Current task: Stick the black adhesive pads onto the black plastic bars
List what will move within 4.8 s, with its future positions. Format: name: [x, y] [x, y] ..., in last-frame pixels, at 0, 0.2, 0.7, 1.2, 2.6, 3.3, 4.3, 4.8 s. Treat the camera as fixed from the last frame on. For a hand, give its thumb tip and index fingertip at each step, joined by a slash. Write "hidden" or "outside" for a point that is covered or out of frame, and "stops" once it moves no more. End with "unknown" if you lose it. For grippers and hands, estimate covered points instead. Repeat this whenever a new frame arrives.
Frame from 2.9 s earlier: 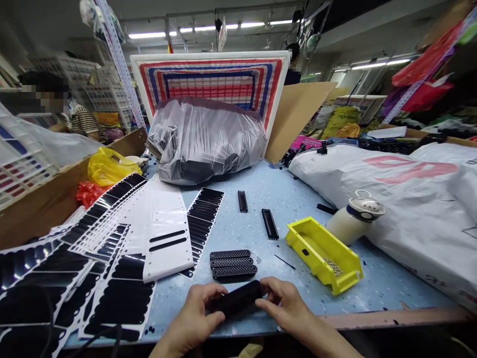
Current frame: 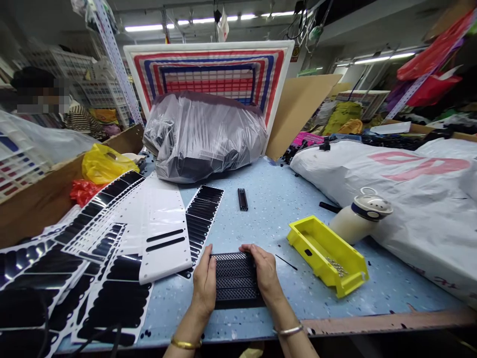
yellow plastic bin: [327, 255] [327, 255] [327, 255] [327, 255] [327, 256] [308, 245] [300, 232] [311, 247]
bunch of small metal washers: [335, 266] [335, 266] [335, 266] [335, 266] [335, 266] [314, 254] [299, 238] [290, 229]
left hand: [212, 257]/[213, 246] [209, 262]/[212, 252] [206, 260]/[208, 249] [210, 260]/[211, 250] [296, 278]/[299, 278] [312, 264]/[302, 247] [326, 258]/[321, 254] [298, 232]/[289, 226]
right hand: [249, 242]/[240, 249] [248, 250]/[240, 259] [256, 246]/[247, 250] [250, 242]/[241, 247] [349, 262]/[365, 276] [332, 247]/[323, 245] [329, 257]/[319, 253] [340, 255]/[337, 261]

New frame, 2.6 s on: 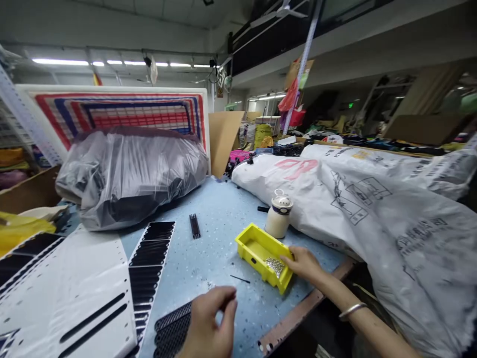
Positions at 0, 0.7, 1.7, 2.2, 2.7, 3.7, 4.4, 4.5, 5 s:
yellow plastic bin: [265, 257] [246, 254] [243, 241] [256, 252] stops
bunch of small metal washers: [274, 266] [256, 259] [240, 250] [230, 245] [215, 269] [176, 328] stops
left hand: [235, 298]/[240, 294] [256, 270]/[247, 256] [265, 258]/[261, 257] [236, 245]/[228, 243] [170, 333]/[171, 328] [172, 322]/[181, 323] [164, 318]/[172, 321] [164, 318]/[171, 320] [158, 318]/[170, 307]
right hand: [280, 255]/[291, 262] [265, 248]/[260, 248] [267, 256]/[261, 256] [275, 250]/[275, 256] [260, 269]/[260, 270] [194, 310]/[193, 319] [202, 288]/[202, 302] [205, 288]/[206, 301] [208, 294]/[197, 294]

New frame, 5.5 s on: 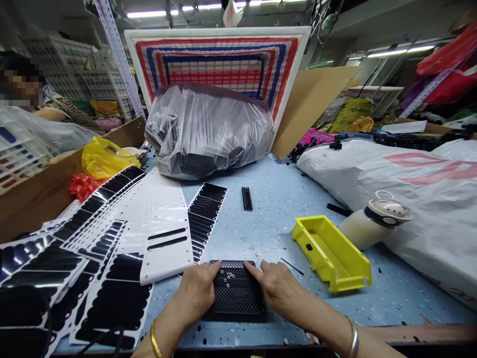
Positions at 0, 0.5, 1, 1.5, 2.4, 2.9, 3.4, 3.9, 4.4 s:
left hand: [206, 276]/[221, 263] [207, 274]/[221, 263] [204, 274]/[218, 262] [198, 282]/[216, 260] [204, 283]/[223, 268] [204, 288]/[223, 270] stops
right hand: [267, 280]/[243, 263] [274, 283]/[251, 271] [269, 276]/[250, 261] [270, 281]/[247, 263] [264, 279]/[242, 267] [259, 289]/[233, 274] [267, 292]/[239, 275] [281, 297]/[252, 274] [270, 287]/[248, 279]

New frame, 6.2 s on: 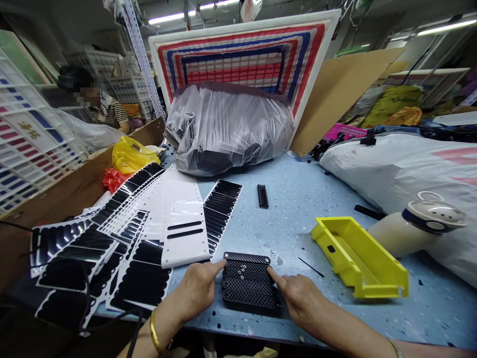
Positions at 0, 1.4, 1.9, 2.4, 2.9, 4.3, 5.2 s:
left hand: [208, 276]/[227, 262] [231, 272]/[234, 281] [229, 291]/[244, 285] [226, 291]/[243, 279] [226, 291]/[242, 280] [215, 298]/[237, 277] [200, 296]/[226, 273]
right hand: [290, 295]/[263, 269] [254, 276]/[250, 285] [270, 293]/[248, 276] [295, 312]/[263, 282] [293, 305]/[266, 287] [297, 312]/[266, 277] [297, 312]/[267, 279]

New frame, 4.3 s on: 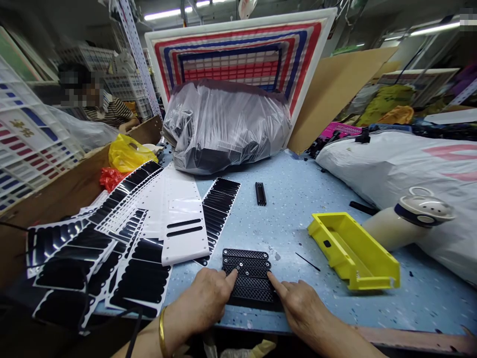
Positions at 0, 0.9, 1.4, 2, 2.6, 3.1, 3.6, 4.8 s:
left hand: [215, 294]/[236, 273] [199, 292]/[225, 269] [201, 295]/[224, 271] [233, 269]/[235, 278] [226, 286]/[235, 279] [218, 297]/[235, 281] [218, 297]/[235, 281] [203, 312]/[223, 282]
right hand: [295, 305]/[264, 272] [294, 305]/[265, 274] [294, 302]/[265, 274] [249, 272]/[247, 280] [267, 286]/[253, 275] [297, 317]/[263, 285] [291, 310]/[270, 286] [300, 318]/[266, 283]

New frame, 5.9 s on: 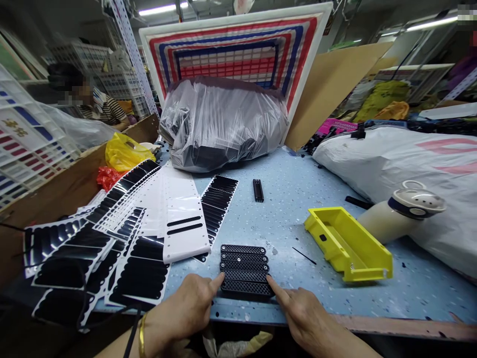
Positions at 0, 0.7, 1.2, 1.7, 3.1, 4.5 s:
left hand: [202, 295]/[225, 274] [200, 286]/[224, 276] [197, 289]/[223, 274] [205, 290]/[224, 278] [219, 289]/[227, 280] [219, 297]/[230, 287]

